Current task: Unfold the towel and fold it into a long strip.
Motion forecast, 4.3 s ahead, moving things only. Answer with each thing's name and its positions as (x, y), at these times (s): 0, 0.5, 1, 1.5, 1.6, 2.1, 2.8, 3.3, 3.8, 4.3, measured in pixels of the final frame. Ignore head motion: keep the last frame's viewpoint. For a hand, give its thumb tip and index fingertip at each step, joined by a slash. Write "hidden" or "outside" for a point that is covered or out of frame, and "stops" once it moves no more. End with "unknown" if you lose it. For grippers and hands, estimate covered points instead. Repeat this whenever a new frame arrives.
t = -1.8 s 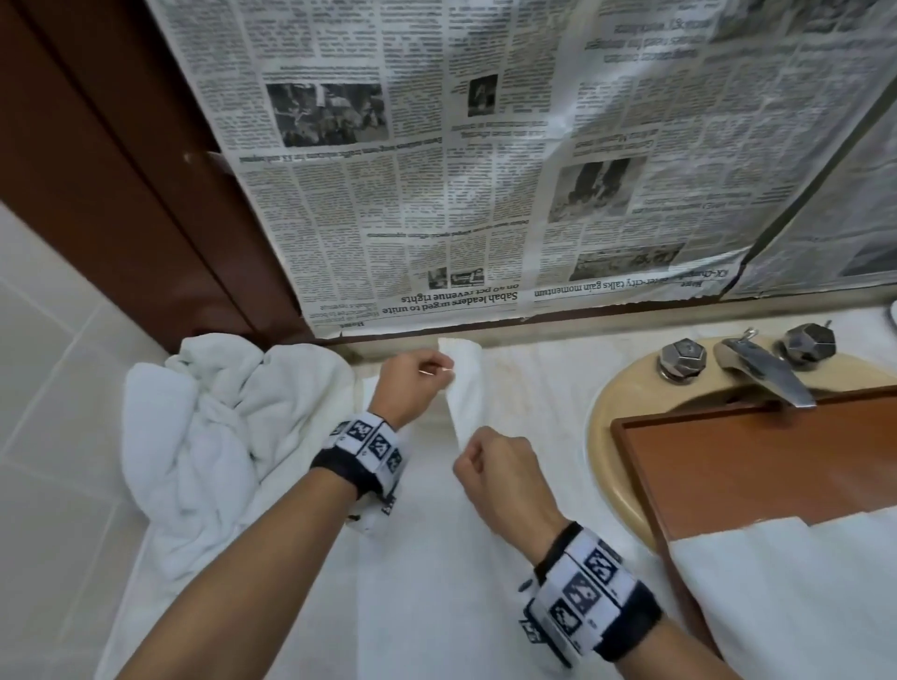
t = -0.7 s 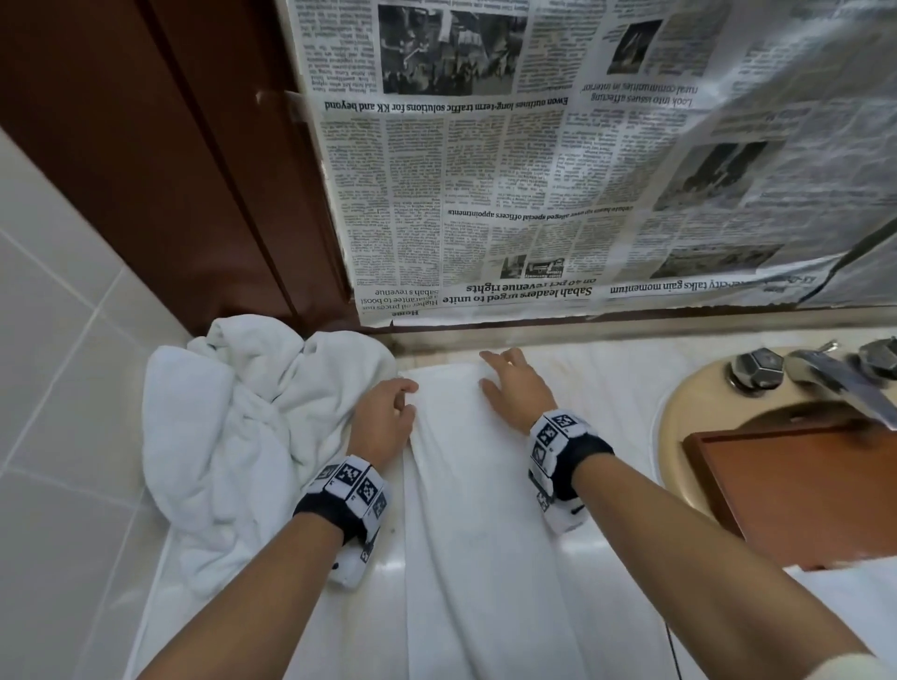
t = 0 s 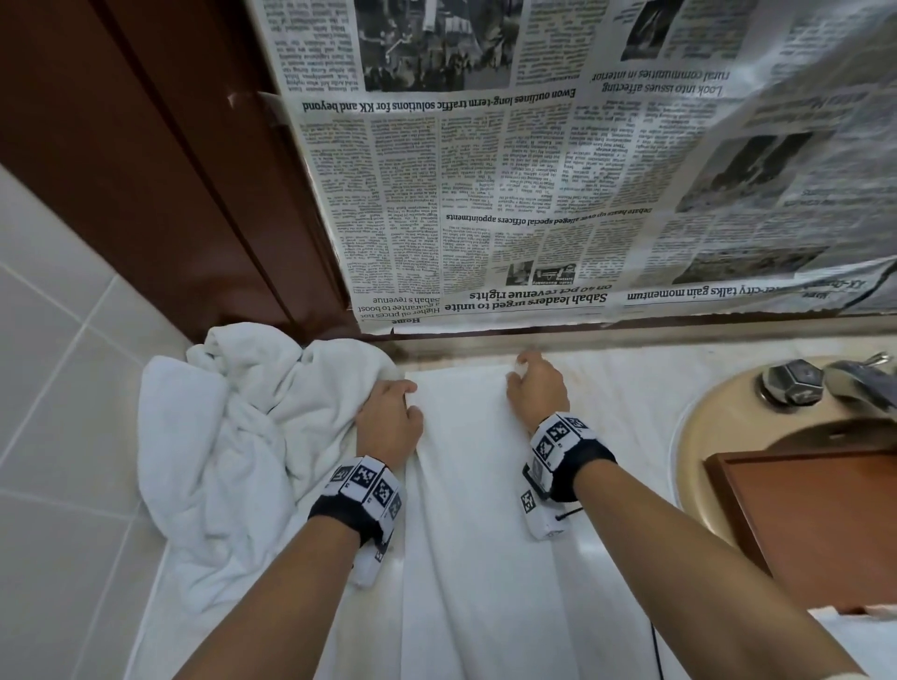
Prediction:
white towel: (479, 561) (480, 597) (534, 619) (560, 632) (556, 638) (547, 642) (529, 661) (522, 654) (527, 637) (554, 637)
left hand: (409, 408)/(413, 387) (441, 489)/(428, 455) (497, 507)/(474, 458) (494, 499)/(482, 474) (502, 515)/(482, 494) (465, 525)/(466, 521) (457, 558)/(458, 566) (452, 565)/(444, 528) (470, 554)/(463, 503) (521, 614)/(494, 544)
right hand: (515, 372)/(519, 361) (497, 519)/(506, 478) (579, 539)/(573, 478) (567, 544)/(568, 515) (539, 601)/(551, 589) outside outside (520, 675)/(519, 651) (578, 562)/(586, 508) (603, 600)/(595, 530)

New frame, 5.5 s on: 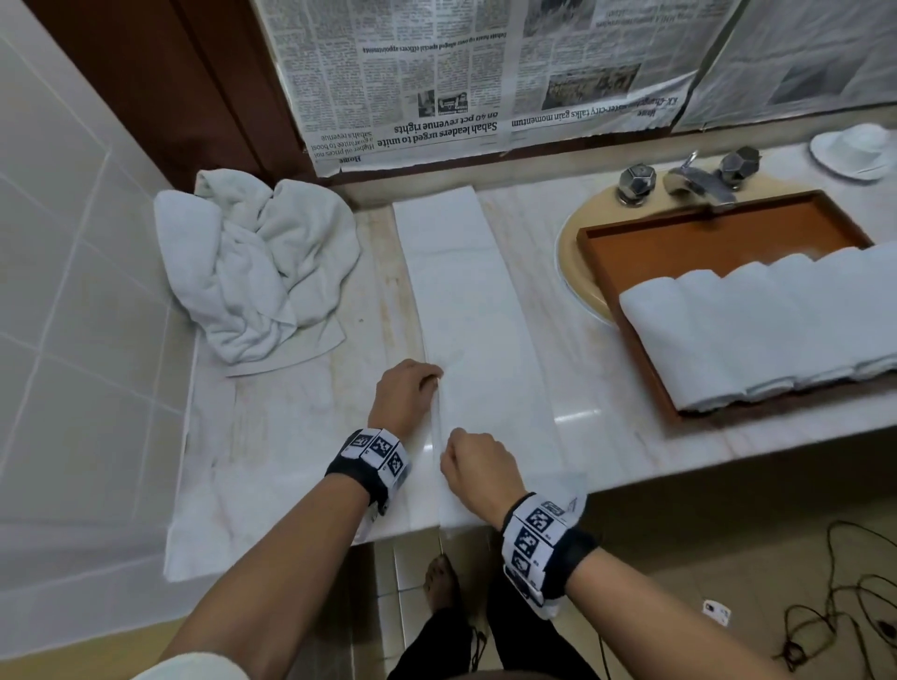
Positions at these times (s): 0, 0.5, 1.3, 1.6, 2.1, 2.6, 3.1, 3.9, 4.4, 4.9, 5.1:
white towel: (484, 358) (483, 362) (482, 361) (482, 357) (491, 346) (493, 350) (493, 360) (482, 316) (484, 325) (491, 327) (492, 327)
left hand: (432, 379)/(440, 372) (429, 407)/(433, 394) (449, 444)/(442, 404) (450, 389)/(438, 355) (479, 406)/(478, 385) (463, 428)/(469, 424) (477, 456)/(473, 424) (479, 393)/(467, 360) (478, 429)/(467, 391) (517, 475)/(507, 447) (510, 459)/(504, 443)
right hand: (447, 450)/(456, 456) (443, 486)/(437, 491) (526, 445)/(521, 411) (523, 371)/(515, 341) (545, 404)/(555, 380) (521, 455)/(530, 457) (517, 455)/(511, 430) (493, 389)/(490, 353) (528, 419)/(526, 386) (560, 466)/(553, 450) (552, 457)/(552, 444)

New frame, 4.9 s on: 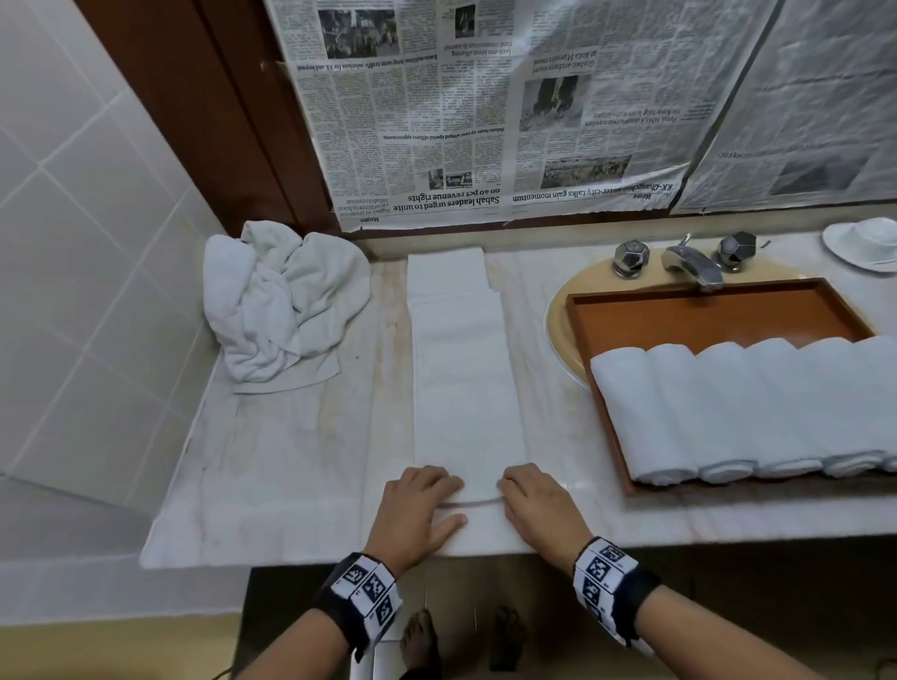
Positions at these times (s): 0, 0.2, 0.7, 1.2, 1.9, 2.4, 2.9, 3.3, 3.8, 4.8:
left hand: (464, 519)/(463, 491) (463, 503)/(462, 488) (457, 511)/(458, 487) (443, 475)/(441, 473) (455, 500)/(447, 486) (440, 460)/(426, 470) (454, 493)/(444, 471) (443, 482)/(439, 468) (428, 461)/(425, 462) (440, 481)/(428, 458)
right hand: (515, 520)/(509, 502) (507, 509)/(508, 496) (519, 505)/(513, 497) (514, 475)/(511, 463) (508, 502)/(510, 491) (512, 464)/(504, 460) (506, 478)/(505, 477) (505, 455)/(494, 442) (504, 481)/(499, 457) (501, 503)/(502, 479)

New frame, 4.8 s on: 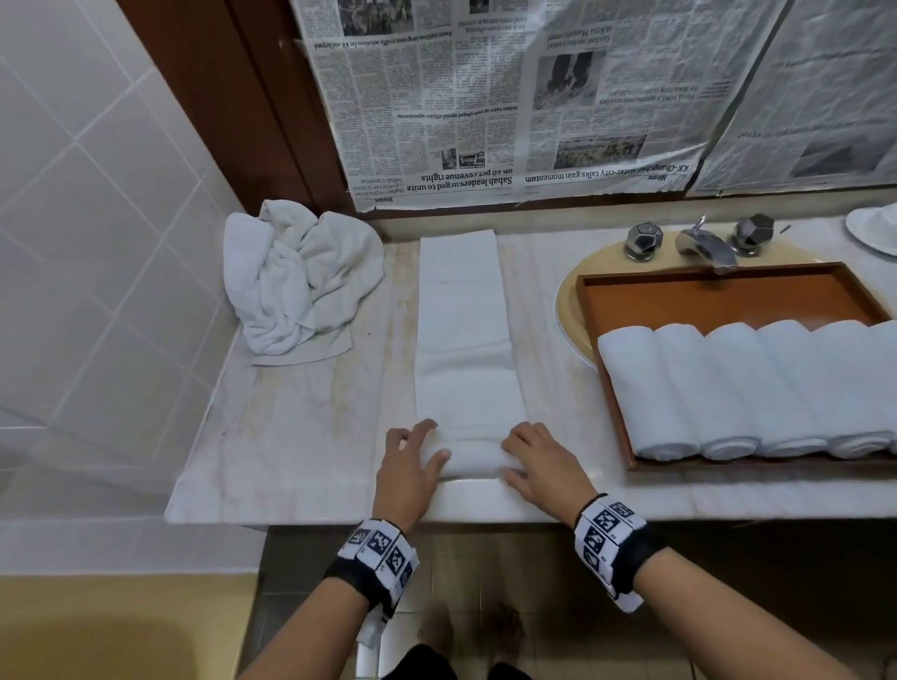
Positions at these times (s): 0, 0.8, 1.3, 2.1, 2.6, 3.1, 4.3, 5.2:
white towel: (467, 367) (471, 373) (470, 372) (467, 372) (472, 383) (471, 384) (468, 390) (473, 406)
left hand: (446, 451)/(435, 430) (463, 468)/(450, 448) (464, 471)/(459, 426) (464, 433)/(454, 421) (468, 455)/(458, 425) (467, 466)/(456, 421) (474, 452)/(452, 410) (468, 444)/(449, 415)
right hand: (504, 473)/(507, 451) (508, 452)/(514, 451) (486, 434)/(515, 455) (492, 443)/(497, 422) (487, 429)/(505, 448) (483, 450)/(483, 431) (489, 446)/(487, 412) (497, 411)/(511, 414)

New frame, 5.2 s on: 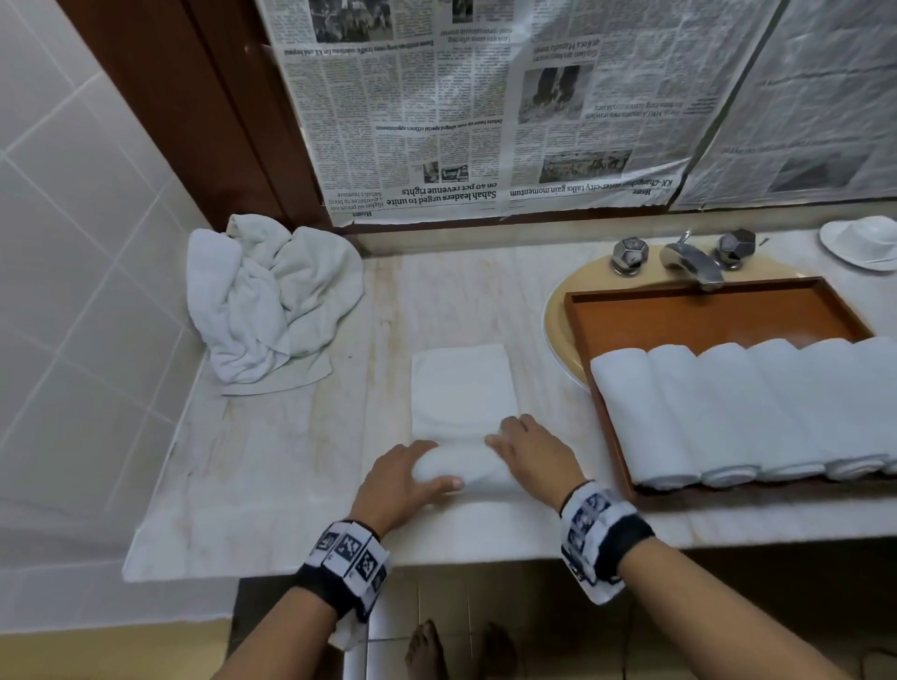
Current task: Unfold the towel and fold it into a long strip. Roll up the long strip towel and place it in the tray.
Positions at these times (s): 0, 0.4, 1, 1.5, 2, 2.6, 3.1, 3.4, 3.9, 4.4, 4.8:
white towel: (464, 437) (466, 437) (466, 447) (464, 460) (461, 458) (473, 483) (476, 468) (485, 505) (544, 458) (654, 318) (646, 336)
left hand: (461, 481)/(439, 447) (466, 484)/(442, 436) (468, 482)/(446, 437) (469, 498)/(447, 448) (457, 450)/(446, 437) (461, 502)/(451, 461) (474, 461)/(455, 443) (479, 497)/(458, 484) (531, 438)/(515, 434) (648, 279)/(626, 296) (646, 305)/(628, 324)
right hand: (490, 441)/(504, 444) (474, 463)/(477, 442) (477, 486)/(476, 442) (469, 492)/(484, 454) (482, 485)/(483, 428) (488, 509)/(500, 456) (480, 485)/(514, 479) (488, 518)/(514, 501) (556, 469)/(577, 453) (701, 292)/(693, 291) (680, 312)/(675, 319)

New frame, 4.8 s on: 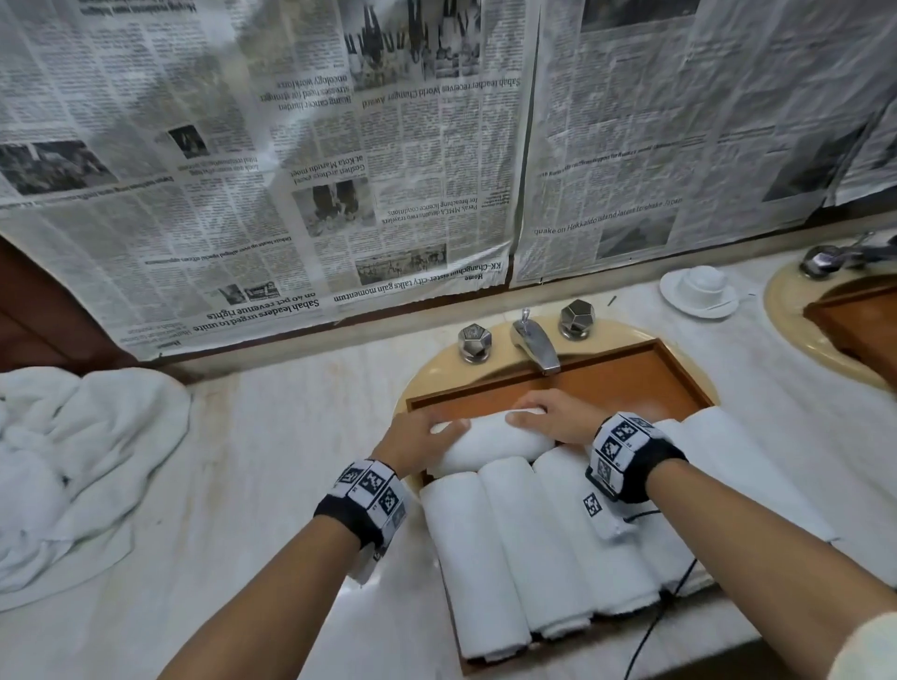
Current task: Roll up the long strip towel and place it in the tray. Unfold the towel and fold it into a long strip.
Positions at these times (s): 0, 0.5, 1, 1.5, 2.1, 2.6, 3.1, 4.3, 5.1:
white towel: (25, 498) (25, 498) (25, 498) (25, 498) (25, 498) (25, 498) (5, 487) outside outside
left hand: (466, 419)/(456, 438) (457, 430)/(444, 460) (440, 443)/(437, 451) (426, 450)/(418, 437) (194, 555)/(196, 524) outside outside outside outside/(132, 670)
right hand: (508, 417)/(511, 418) (503, 418)/(514, 427) (501, 426)/(515, 421) (497, 431)/(515, 404) (265, 538)/(297, 471) (38, 603)/(96, 530) (3, 514)/(39, 471) (147, 634)/(137, 643) outside/(149, 621)

